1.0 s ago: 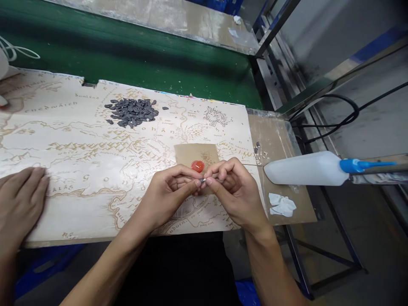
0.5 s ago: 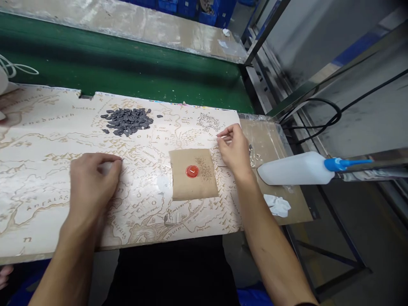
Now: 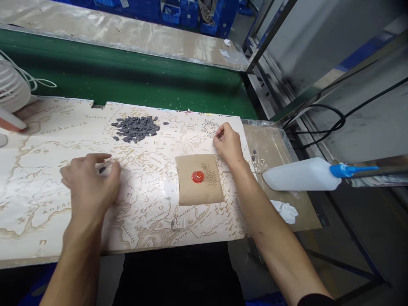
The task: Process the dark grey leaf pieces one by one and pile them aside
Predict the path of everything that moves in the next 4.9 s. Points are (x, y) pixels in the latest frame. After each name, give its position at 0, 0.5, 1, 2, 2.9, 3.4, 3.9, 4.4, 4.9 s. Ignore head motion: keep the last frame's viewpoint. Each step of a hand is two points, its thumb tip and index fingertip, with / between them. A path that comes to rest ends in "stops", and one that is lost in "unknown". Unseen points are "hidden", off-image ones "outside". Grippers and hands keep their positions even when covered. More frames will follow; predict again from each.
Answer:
dark grey leaf piece: hidden hidden hidden hidden (124, 134) (191, 183) (204, 192) (204, 193) (204, 196)
tiny metal pin: hidden (205, 161) (204, 178) (202, 177) (215, 184) (216, 188) (209, 192) (208, 193) (206, 195)
left hand: (117, 163)/(112, 160) (205, 161)/(206, 164) (207, 176)/(202, 184) (136, 143)/(138, 142) (126, 137)/(123, 143) (196, 187)/(189, 188) (205, 193)/(204, 193) (206, 193)/(205, 195) (205, 197)/(205, 194)
right hand: (217, 140)/(218, 134) (204, 160)/(221, 158) (205, 178)/(222, 175) (205, 178)/(208, 180) (218, 183)/(225, 185) (218, 186)/(233, 188) (210, 190)/(226, 190) (207, 191)/(223, 192) (207, 196)/(223, 193)

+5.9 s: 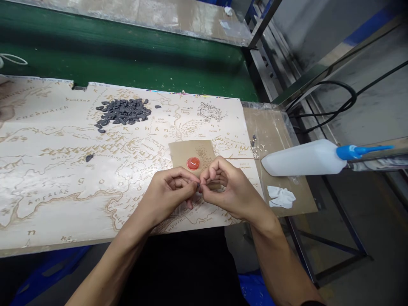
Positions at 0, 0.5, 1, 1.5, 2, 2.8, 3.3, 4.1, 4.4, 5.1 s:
dark grey leaf piece: (198, 184) (197, 182) (199, 186) (198, 181) (193, 180) (195, 184) (196, 186) (194, 176) stops
left hand: (203, 186)/(200, 185) (199, 181)/(197, 183) (205, 185)/(203, 189) (205, 180)/(203, 185) (197, 181)/(194, 179) (197, 183)/(197, 182) (201, 184)/(200, 185) (197, 176)/(194, 174) stops
right hand: (199, 189)/(213, 182) (194, 185)/(216, 177) (193, 188)/(219, 177) (196, 181)/(218, 180) (200, 181)/(220, 182) (196, 185)/(216, 180) (198, 187)/(212, 185) (198, 176)/(221, 174) (197, 175)/(220, 175) (198, 176)/(215, 181)

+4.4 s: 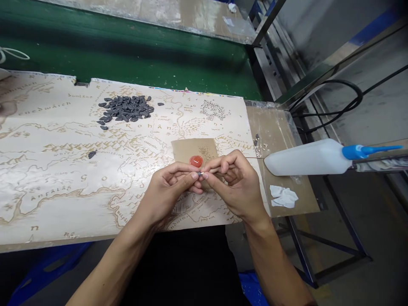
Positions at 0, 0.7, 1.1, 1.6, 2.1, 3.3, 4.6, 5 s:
dark grey leaf piece: (199, 174) (197, 174) (197, 171) (197, 173) (199, 173) (168, 176) hidden hidden
tiny metal pin: (201, 173) (199, 173) (199, 171) (199, 173) (201, 172) (255, 139) hidden hidden
tiny metal pin: hidden hidden hidden hidden hidden hidden (181, 140) (201, 165)
left hand: (204, 173)/(200, 172) (204, 171)/(198, 170) (201, 172)/(197, 170) (200, 172)/(197, 170) (202, 174)/(200, 172) (168, 174)/(168, 179) (176, 153)/(178, 146) (202, 170)/(204, 167)
right hand: (201, 172)/(224, 173) (201, 174)/(219, 179) (200, 170)/(224, 173) (200, 171)/(221, 177) (198, 172)/(201, 170) (255, 139)/(251, 134) (177, 136)/(185, 137) (195, 165)/(211, 158)

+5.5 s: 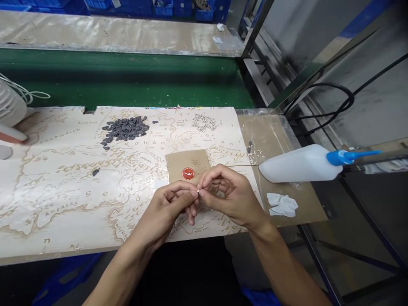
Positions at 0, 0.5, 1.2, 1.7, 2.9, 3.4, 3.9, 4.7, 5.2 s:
dark grey leaf piece: hidden (186, 190) (182, 187) (187, 186) (177, 188) (133, 174) (102, 164) (105, 165) (105, 165)
tiny metal pin: (198, 191) (192, 171) (199, 177) (195, 185) (182, 188) hidden hidden hidden hidden
tiny metal pin: hidden hidden hidden hidden hidden hidden hidden (189, 149) (189, 158)
left hand: (203, 192)/(201, 198) (190, 188)/(188, 191) (187, 187)/(187, 189) (192, 184)/(193, 187) (183, 188)/(185, 190) unknown
right hand: (196, 196)/(204, 189) (196, 173)/(201, 174) (204, 180)/(205, 181) (192, 186)/(209, 181) (178, 194)/(196, 188) (208, 135)/(208, 131) (203, 139)/(201, 132) (188, 149)/(203, 150) (189, 157)/(202, 155)

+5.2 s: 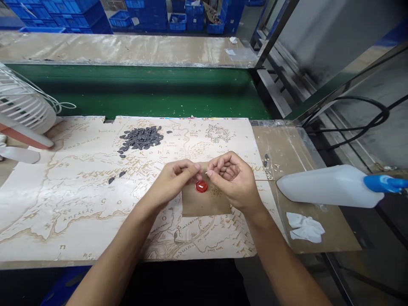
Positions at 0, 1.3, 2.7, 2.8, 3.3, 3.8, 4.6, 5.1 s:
dark grey leaf piece: hidden (163, 152) (206, 188) (205, 189) (201, 189) (197, 184) (126, 176) (127, 176)
tiny metal pin: (206, 173) (213, 188) (210, 186) (209, 187) (206, 186) (203, 181) hidden hidden
left hand: (202, 164)/(200, 174) (164, 153)/(164, 152) (211, 188)/(205, 184) (210, 189)/(205, 184) (212, 190)/(203, 185) (204, 183)/(198, 181) (134, 172)/(132, 172) (217, 173)/(215, 183)
right hand: (206, 171)/(219, 170) (218, 189)/(219, 191) (210, 183)/(224, 185) (210, 184)/(223, 186) (205, 184)/(218, 188) (206, 177)/(217, 178) (223, 146)/(228, 143) (206, 171)/(229, 174)

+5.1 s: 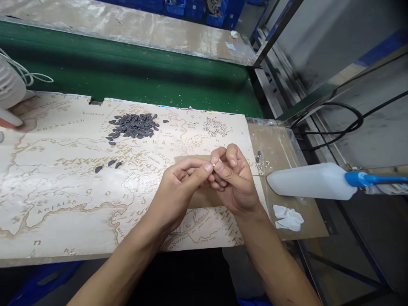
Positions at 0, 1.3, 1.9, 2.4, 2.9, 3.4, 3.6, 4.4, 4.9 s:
dark grey leaf piece: hidden hidden (173, 155) (204, 177) (204, 178) (205, 179) (205, 179) (181, 166) hidden
tiny metal pin: (214, 166) (201, 179) (210, 181) (213, 174) (209, 176) (207, 178) (207, 179) hidden hidden
left hand: (223, 164)/(219, 175) (151, 137)/(152, 134) (171, 156)/(170, 155) (209, 178)/(203, 172) (209, 179)/(203, 175) (208, 180)/(202, 176) (208, 180)/(202, 177) (182, 168)/(177, 165) (112, 163)/(112, 162)
right hand: (212, 162)/(231, 166) (206, 180)/(214, 188) (214, 182)/(221, 189) (216, 171)/(234, 180) (212, 173)/(230, 183) (209, 174)/(225, 187) (209, 176)/(225, 190) (211, 159)/(222, 164) (217, 137)/(218, 134)

